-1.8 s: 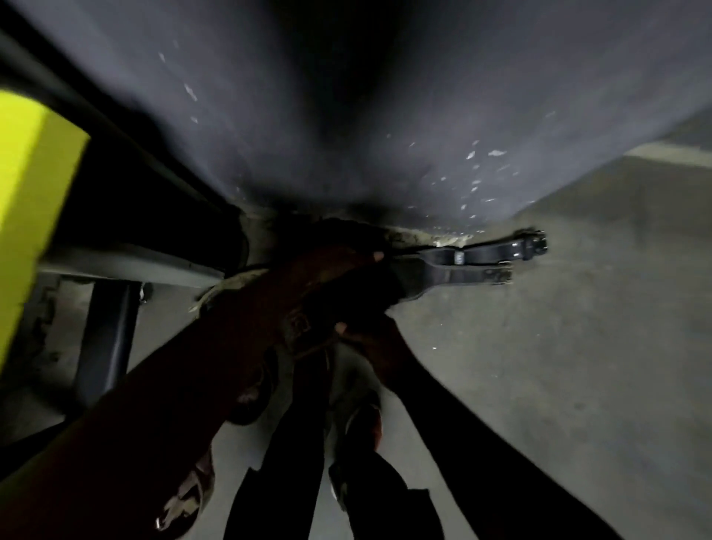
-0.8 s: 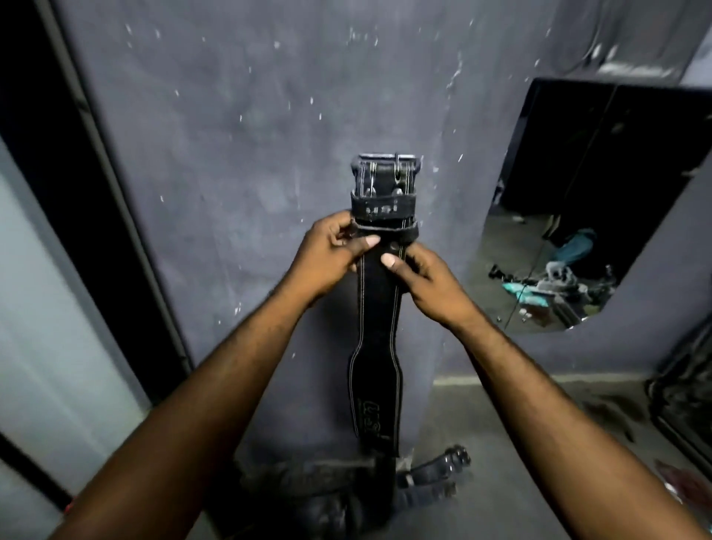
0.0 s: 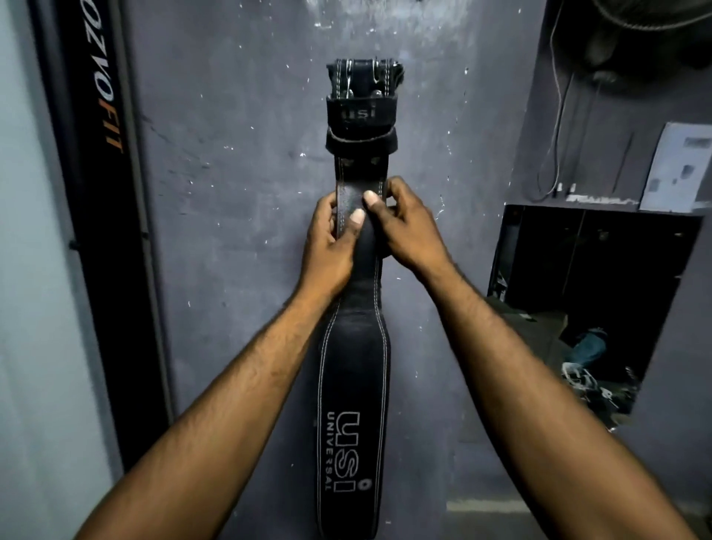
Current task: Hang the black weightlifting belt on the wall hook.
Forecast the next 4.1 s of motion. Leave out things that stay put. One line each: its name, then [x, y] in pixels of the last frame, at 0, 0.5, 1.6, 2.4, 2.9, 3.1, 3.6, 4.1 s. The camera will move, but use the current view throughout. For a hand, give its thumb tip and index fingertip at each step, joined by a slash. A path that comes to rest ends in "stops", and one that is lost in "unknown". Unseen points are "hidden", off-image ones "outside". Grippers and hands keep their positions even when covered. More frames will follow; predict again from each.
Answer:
black USI weightlifting belt: [354, 373] [352, 377] [352, 352] [344, 360] [357, 392] [362, 386] [357, 384] [355, 367]
left hand: [360, 213]/[353, 197] [334, 204]/[324, 184] [301, 201]/[287, 187] [316, 216]/[303, 200] [356, 239]/[362, 221] [369, 316]/[377, 295] [362, 331]/[358, 328] [349, 375]/[350, 335]
right hand: [367, 193]/[373, 199] [351, 274]/[356, 287] [366, 358]/[374, 326] [355, 375]/[353, 357] [378, 204]/[375, 208] [389, 202]/[393, 227] [399, 193]/[396, 207] [414, 189]/[408, 200]

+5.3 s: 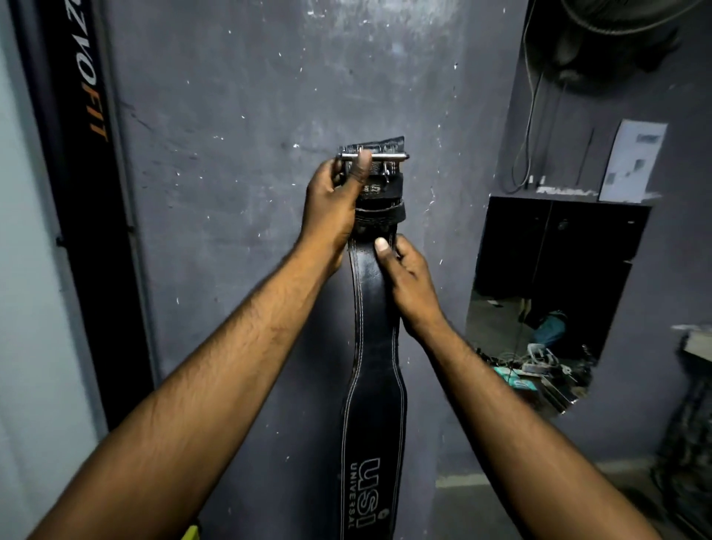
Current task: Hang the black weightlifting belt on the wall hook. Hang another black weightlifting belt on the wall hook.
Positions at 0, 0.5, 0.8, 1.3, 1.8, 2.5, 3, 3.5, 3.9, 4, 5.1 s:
black USI weightlifting belt: [375, 423] [270, 387] [308, 342] [398, 270] [401, 226] [399, 211] [425, 193] [419, 203] [418, 224] [419, 229] [453, 200]
left hand: [368, 157]/[365, 164] [333, 162]/[342, 188] [355, 181]/[355, 189] [384, 123]/[379, 111] outside [409, 45]/[397, 15] [396, 215]/[383, 169] [383, 251]/[366, 200] [383, 279]/[362, 232] [385, 282]/[361, 238] unknown
right hand: [376, 240]/[368, 248] [355, 259]/[390, 183] [368, 254]/[396, 205] [399, 181]/[430, 122] [417, 59]/outside [411, 82]/[423, 69] [395, 197]/[404, 197] [392, 228]/[409, 231] [391, 254]/[408, 260] [391, 256]/[408, 262] unknown

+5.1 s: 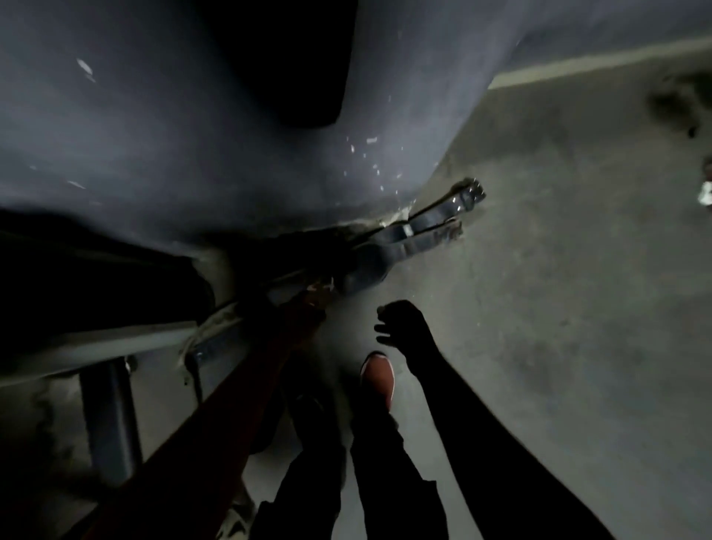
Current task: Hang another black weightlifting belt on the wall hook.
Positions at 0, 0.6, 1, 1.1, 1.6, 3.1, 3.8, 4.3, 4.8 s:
wide black weightlifting belt with red logo: [345, 273] [345, 273] [346, 284] [346, 287] [348, 312] hidden hidden hidden hidden

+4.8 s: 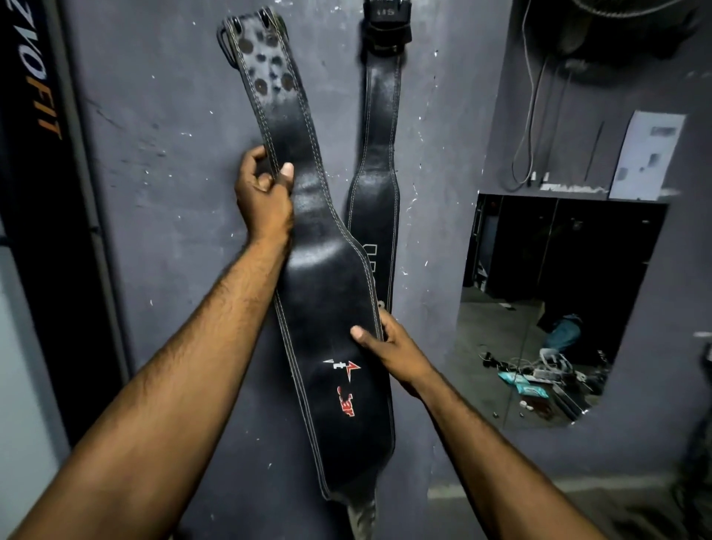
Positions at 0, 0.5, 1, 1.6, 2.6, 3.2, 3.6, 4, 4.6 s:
wide black weightlifting belt with red logo: [332, 323] [327, 319] [340, 325] [328, 315] [308, 310] [296, 365] [296, 390] [296, 377] [332, 256]
left hand: [290, 171]/[274, 154] [287, 166]/[272, 149] [321, 162]/[312, 144] [322, 246]/[314, 207] [282, 342]/[281, 311] [287, 206]/[298, 218] [299, 177]/[295, 183] [309, 206]/[286, 178] [339, 72]/[319, 13]
right hand: [351, 332]/[355, 310] [355, 396]/[353, 372] [347, 199]/[349, 209] [350, 148]/[358, 137] [343, 143]/[351, 131] [322, 209]/[331, 196] [322, 201]/[331, 185] [323, 206]/[342, 169] [352, 71]/[373, 11]

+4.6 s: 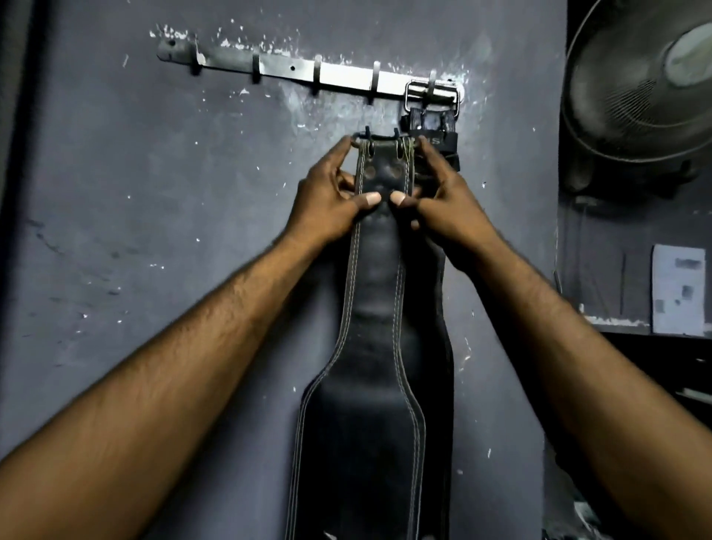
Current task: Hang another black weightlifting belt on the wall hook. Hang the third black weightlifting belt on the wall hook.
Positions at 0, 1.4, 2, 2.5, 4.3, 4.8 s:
wide black weightlifting belt with red logo: [358, 462] [341, 424] [337, 463] [326, 473] hidden hidden
left hand: [377, 199]/[354, 136] [344, 347]/[331, 290] [341, 384]/[312, 340] [330, 470]/[304, 409] unknown
right hand: [394, 198]/[421, 137] [373, 339]/[381, 324] [360, 403]/[393, 371] [351, 498]/[395, 435] unknown

